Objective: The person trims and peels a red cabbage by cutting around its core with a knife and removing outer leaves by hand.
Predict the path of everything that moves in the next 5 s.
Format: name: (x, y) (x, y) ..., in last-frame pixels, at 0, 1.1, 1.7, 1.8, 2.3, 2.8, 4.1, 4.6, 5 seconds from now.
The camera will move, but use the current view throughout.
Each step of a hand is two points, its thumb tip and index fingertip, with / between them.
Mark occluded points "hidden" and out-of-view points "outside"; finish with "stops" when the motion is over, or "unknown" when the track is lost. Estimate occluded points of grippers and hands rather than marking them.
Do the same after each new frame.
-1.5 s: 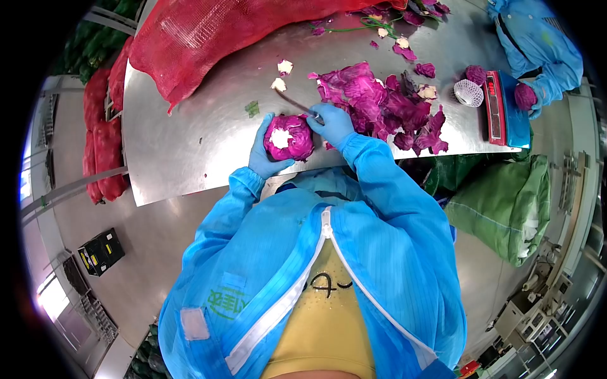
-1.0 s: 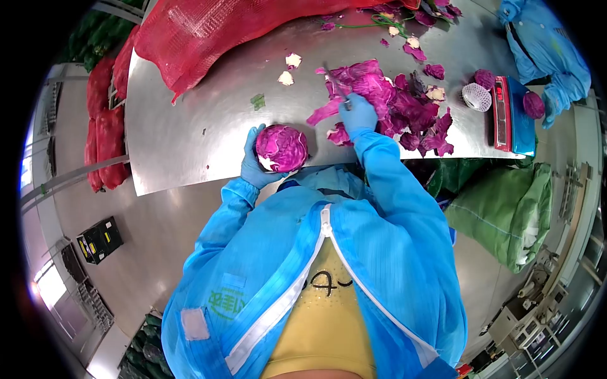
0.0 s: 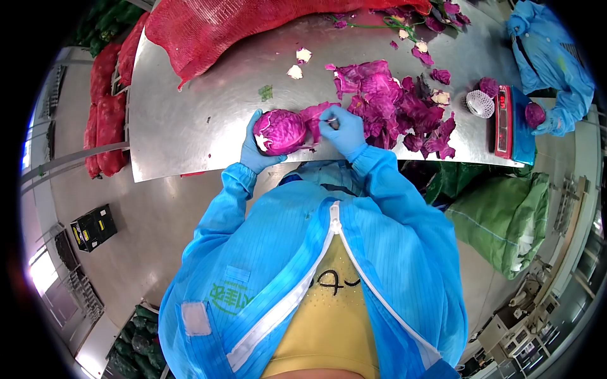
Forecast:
red cabbage head: (280, 132) (290, 126) (298, 125) (298, 125) (297, 128) (301, 131) (302, 130) (306, 126) (314, 119)
curved knife: (327, 121) (291, 109) (332, 92) (341, 76) (310, 101) (313, 128) (302, 130) (304, 118) (313, 107)
left hand: (288, 159)/(258, 111) (309, 141)/(270, 112) (312, 148)/(276, 104) (312, 149)/(275, 104) (311, 160)/(277, 108) (319, 153)/(279, 118) (316, 155)/(278, 113) (319, 147)/(280, 107) (324, 143)/(288, 100)
right hand: (318, 128)/(322, 122) (300, 129)/(304, 106) (326, 98)/(330, 85) (344, 93)/(348, 82) (311, 126)/(313, 109) (318, 145)/(328, 117) (317, 141)/(318, 113) (317, 130)/(320, 105) (324, 120)/(328, 102)

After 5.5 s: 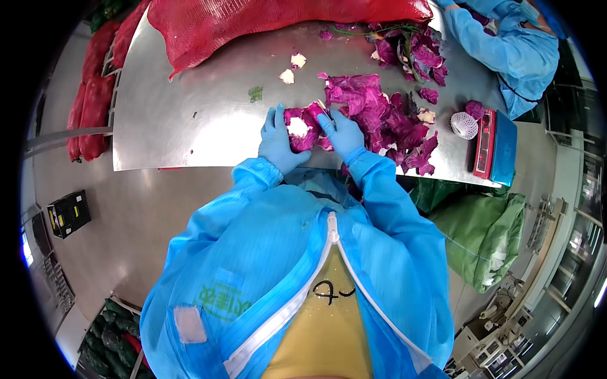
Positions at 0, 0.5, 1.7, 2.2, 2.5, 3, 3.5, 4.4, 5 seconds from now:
red cabbage head: (301, 130) (288, 141) (275, 144) (292, 134) (299, 131) (295, 128) (299, 123) (301, 124) (291, 130)
curved knife: (325, 113) (344, 103) (337, 99) (326, 118) (331, 131) (305, 124) (306, 115) (315, 116) (320, 117)
left hand: (306, 152)/(278, 105) (291, 166)/(266, 119) (287, 173)/(256, 129) (292, 164)/(262, 114) (301, 156)/(291, 102) (300, 152)/(279, 103) (308, 146)/(278, 100) (311, 144)/(277, 103) (298, 154)/(272, 108)
right hand: (319, 117)/(328, 111) (332, 107)/(344, 100) (326, 108)/(336, 95) (314, 137)/(318, 123) (322, 136)/(332, 117) (310, 140)/(320, 116) (312, 130)/(320, 109) (335, 111)/(332, 108) (315, 119)/(320, 111)

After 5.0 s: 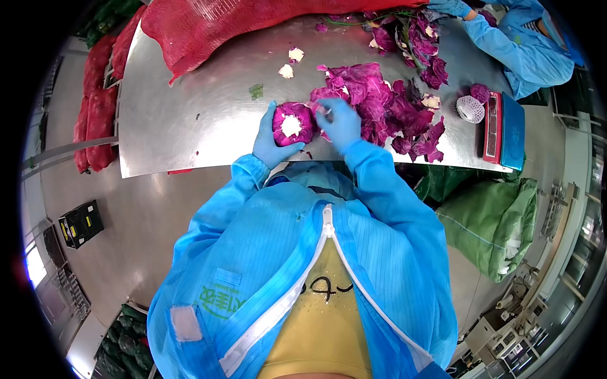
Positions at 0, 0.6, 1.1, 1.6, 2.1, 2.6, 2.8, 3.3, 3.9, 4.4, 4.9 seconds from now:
red cabbage head: (293, 124) (289, 133) (289, 131) (278, 121) (267, 120) (276, 129) (279, 131) (281, 129) (282, 128) (286, 136) (289, 124)
curved knife: (322, 109) (309, 107) (299, 93) (302, 97) (353, 75) (287, 109) (278, 120) (301, 100) (309, 99) (358, 85) (326, 118)
left hand: (302, 147)/(273, 103) (297, 160)/(271, 111) (296, 156)/(274, 107) (288, 144)/(247, 114) (252, 110)/(260, 113) (256, 115)/(275, 118) (262, 118)/(279, 122) (269, 118)/(279, 122) (277, 123)/(272, 122) (265, 143)/(291, 118) (288, 147)/(278, 100)
right hand: (317, 112)/(320, 103) (300, 115)/(307, 99) (315, 106)/(318, 100) (303, 118)/(311, 112) (338, 92)/(348, 88) (293, 125)/(296, 105) (297, 127)/(297, 112) (299, 126)/(304, 107) (315, 113)/(320, 107) (340, 99)/(345, 91) (316, 125)/(320, 119)

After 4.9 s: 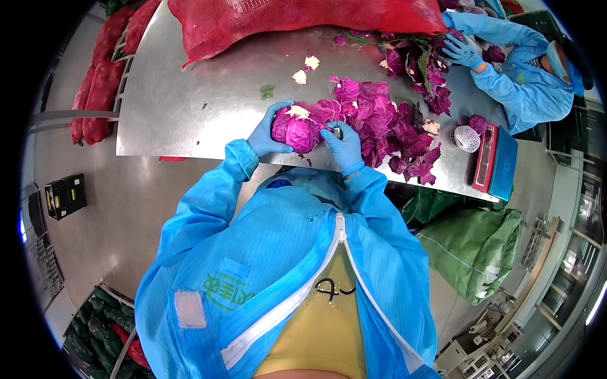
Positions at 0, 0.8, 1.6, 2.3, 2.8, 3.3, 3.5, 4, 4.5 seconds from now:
red cabbage head: (297, 129) (270, 131) (279, 133) (284, 131) (287, 128) stops
curved knife: (332, 129) (297, 117) (293, 135) (297, 128) (299, 124) (300, 123) (301, 122) (302, 119) (298, 114)
left hand: (292, 151)/(290, 104) (273, 143)/(249, 115) (289, 155)/(265, 111) (292, 151)/(267, 109) (294, 149)/(268, 106) (297, 150)/(270, 107) stops
right hand: (321, 134)/(326, 129) (289, 144)/(292, 125) (298, 143)/(302, 118) (301, 136)/(304, 113) (302, 133)/(306, 112) stops

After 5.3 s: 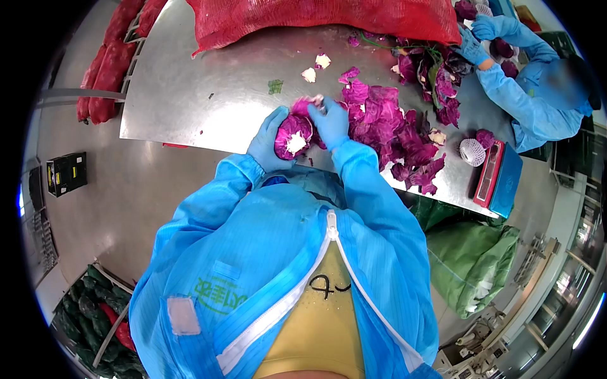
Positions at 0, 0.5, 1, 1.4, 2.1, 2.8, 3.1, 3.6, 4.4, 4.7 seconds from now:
red cabbage head: (293, 137) (280, 143) (278, 133) (275, 128) (279, 120) (260, 124) (257, 126) (283, 116) stops
curved knife: (320, 107) (336, 84) (288, 116) (279, 128) (282, 132) (299, 107) (320, 111) (311, 116) (319, 104) (316, 127)
white-edged purple cabbage leaf: (304, 105) (316, 98) (312, 93) stops
left hand: (293, 159)/(286, 111) (283, 166)/(271, 123) (282, 157)/(269, 108) (280, 153)/(270, 103) (280, 142)/(271, 98) (257, 134)/(244, 110) (253, 123)/(243, 120) (272, 114)/(276, 104) (278, 102)/(274, 94) (292, 115)/(273, 96)
right hand: (307, 107)/(316, 102) (325, 97)/(335, 96) (284, 149)/(296, 115) (290, 137)/(290, 112) (302, 130)/(301, 122) (283, 115)/(295, 112) (301, 114)/(307, 114) (292, 123)/(306, 99) (302, 121)/(309, 107) (306, 123)/(313, 112)

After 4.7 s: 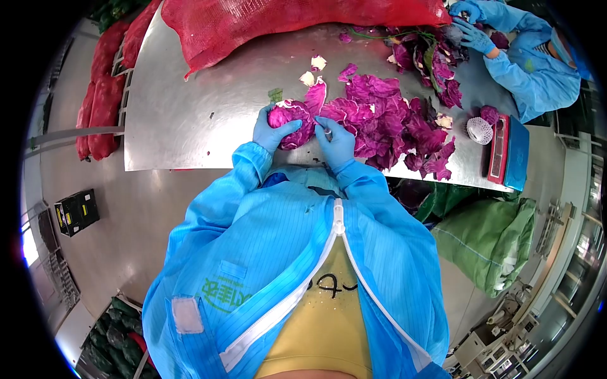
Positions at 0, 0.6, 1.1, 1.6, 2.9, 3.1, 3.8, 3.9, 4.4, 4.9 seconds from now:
curved knife: (324, 131) (316, 120) (317, 114) (344, 102) (351, 100) (328, 122) (316, 104) (331, 100) (320, 107) (323, 118)
left hand: (299, 122)/(275, 106) (293, 132)/(277, 106) (291, 143)/(277, 107) (293, 149)/(278, 109) (302, 155)/(279, 110) (299, 151)/(275, 111) (261, 120)/(284, 114) (253, 117)/(281, 113) (251, 116)/(280, 101) (296, 139)/(277, 108)
right hand: (314, 128)/(318, 115) (298, 134)/(310, 101) (304, 135)/(312, 124) (325, 104)/(338, 87) (324, 106)/(333, 101) (312, 131)/(320, 110) (303, 129)/(310, 125) (311, 124)/(318, 122) (314, 114)/(306, 110) (308, 135)/(313, 111)

